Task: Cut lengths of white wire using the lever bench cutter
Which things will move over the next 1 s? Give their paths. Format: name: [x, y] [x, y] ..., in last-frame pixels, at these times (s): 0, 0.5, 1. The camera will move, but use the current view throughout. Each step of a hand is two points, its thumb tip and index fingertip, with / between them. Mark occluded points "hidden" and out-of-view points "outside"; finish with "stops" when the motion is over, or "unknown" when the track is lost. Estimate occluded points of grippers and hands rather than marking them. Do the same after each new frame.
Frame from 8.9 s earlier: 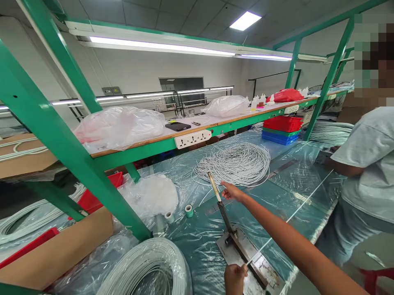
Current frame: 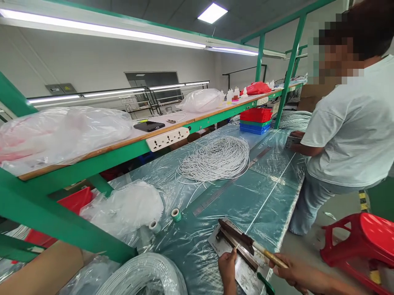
right hand: [270, 270]/[272, 268] [274, 272]/[273, 268] [282, 281]/[280, 273]

